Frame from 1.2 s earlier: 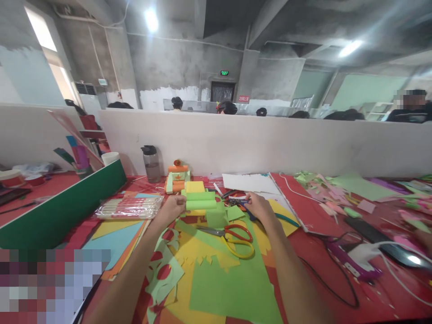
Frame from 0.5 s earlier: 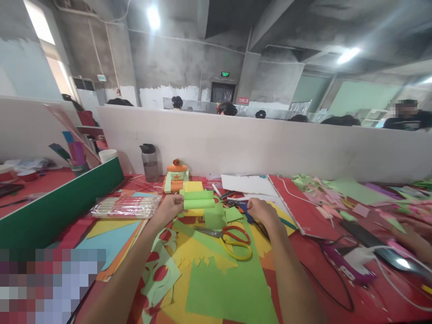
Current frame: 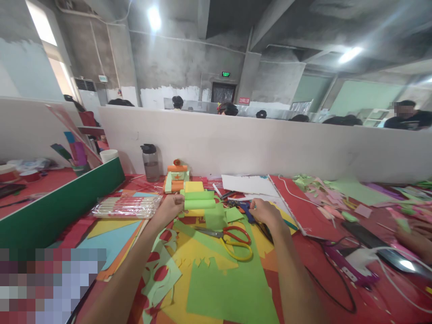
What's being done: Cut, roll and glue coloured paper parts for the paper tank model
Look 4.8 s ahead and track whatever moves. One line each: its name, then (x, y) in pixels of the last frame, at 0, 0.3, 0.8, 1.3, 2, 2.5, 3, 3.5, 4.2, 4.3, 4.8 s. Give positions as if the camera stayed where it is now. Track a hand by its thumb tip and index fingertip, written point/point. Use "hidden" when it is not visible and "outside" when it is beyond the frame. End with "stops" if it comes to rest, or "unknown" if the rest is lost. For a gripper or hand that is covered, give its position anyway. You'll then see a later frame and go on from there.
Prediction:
blue hot glue gun: (244, 206) (244, 206) (241, 205) (244, 196) (250, 181) (247, 184) stops
right hand: (254, 210)/(252, 210) (253, 211)/(250, 210) (245, 213)/(245, 210) unknown

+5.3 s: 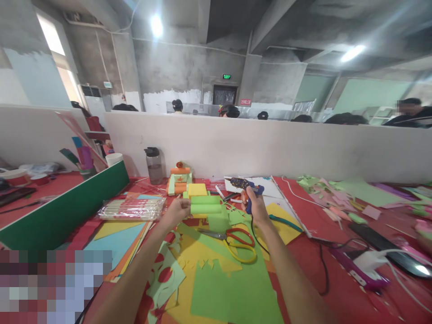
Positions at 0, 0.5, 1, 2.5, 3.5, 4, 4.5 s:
rolled green paper tube: (206, 206) (206, 206) (206, 206) (206, 207) (206, 208) (209, 211) (210, 214)
blue hot glue gun: (248, 185) (248, 185) (247, 186) (239, 193) (240, 191) (228, 200) (223, 204)
right hand: (247, 186)/(244, 196) (246, 186)/(244, 196) (246, 187)/(243, 197) (234, 196)/(234, 203) (238, 192)/(236, 201) (225, 205)/(233, 207) (220, 208)/(227, 210)

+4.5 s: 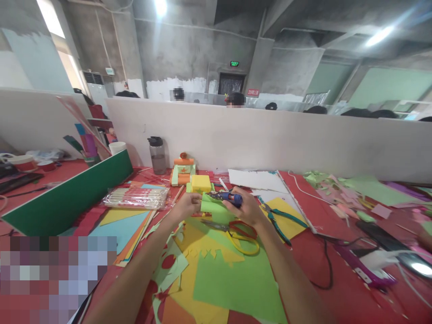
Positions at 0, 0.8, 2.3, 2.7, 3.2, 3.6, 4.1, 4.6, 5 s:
blue hot glue gun: (227, 197) (227, 196) (227, 197) (230, 196) (227, 197) (230, 196) (233, 194) (233, 194) (239, 192)
left hand: (205, 208)/(207, 206) (203, 208)/(206, 204) (203, 207)/(206, 203) (200, 206)/(203, 201) (204, 208)/(206, 203) (200, 205)/(203, 199) stops
right hand: (224, 201)/(232, 203) (225, 201)/(233, 202) (224, 202)/(233, 203) (226, 200)/(236, 203) (224, 201)/(233, 203) (227, 199)/(237, 202) (231, 197)/(239, 202) (230, 198)/(239, 201) (237, 195)/(240, 199)

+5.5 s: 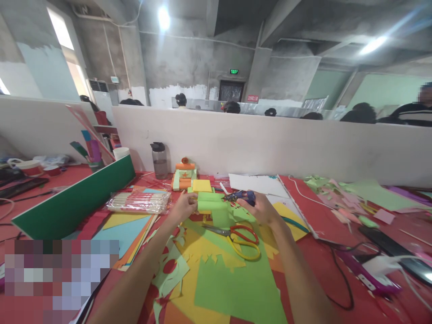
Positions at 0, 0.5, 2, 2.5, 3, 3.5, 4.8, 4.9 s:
rolled green paper tube: (212, 204) (212, 204) (218, 211) (219, 212) (217, 209) (215, 206) (217, 210) (217, 210)
blue hot glue gun: (242, 195) (241, 195) (232, 198) (230, 199) (236, 197) (246, 194) (229, 199) (229, 200)
left hand: (201, 206)/(203, 202) (200, 205)/(202, 202) (208, 213)/(209, 208) (211, 213)/(212, 209) (205, 211)/(208, 206) stops
right hand: (239, 199)/(243, 204) (239, 199)/(242, 203) (230, 202)/(237, 206) (227, 203)/(235, 207) (233, 200)/(238, 205) (244, 198)/(248, 203) (228, 203)/(235, 207) (227, 204)/(234, 207)

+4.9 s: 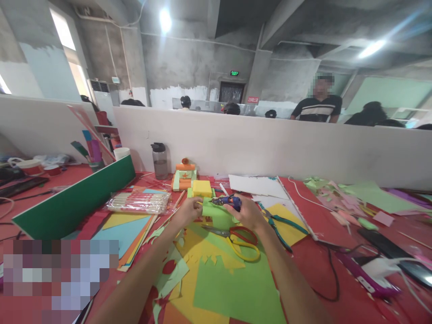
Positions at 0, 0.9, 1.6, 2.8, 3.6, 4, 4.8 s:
blue hot glue gun: (229, 201) (237, 198) (236, 197) (239, 197) (240, 197) (241, 197) (246, 195)
right hand: (227, 205)/(234, 208) (233, 202)/(240, 206) (232, 201)/(239, 207) (235, 201)/(239, 206) (237, 200)/(240, 205) (238, 199)/(241, 204) (244, 199)/(247, 203)

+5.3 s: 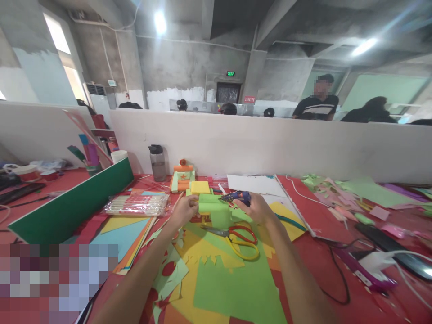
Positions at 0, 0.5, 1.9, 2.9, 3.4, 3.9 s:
blue hot glue gun: (238, 196) (228, 199) (256, 183) (258, 205) stops
right hand: (235, 200)/(238, 204) (226, 203)/(232, 207) (249, 193)/(254, 196) (231, 206)/(227, 199) (224, 210)/(218, 205) (224, 211)/(217, 206)

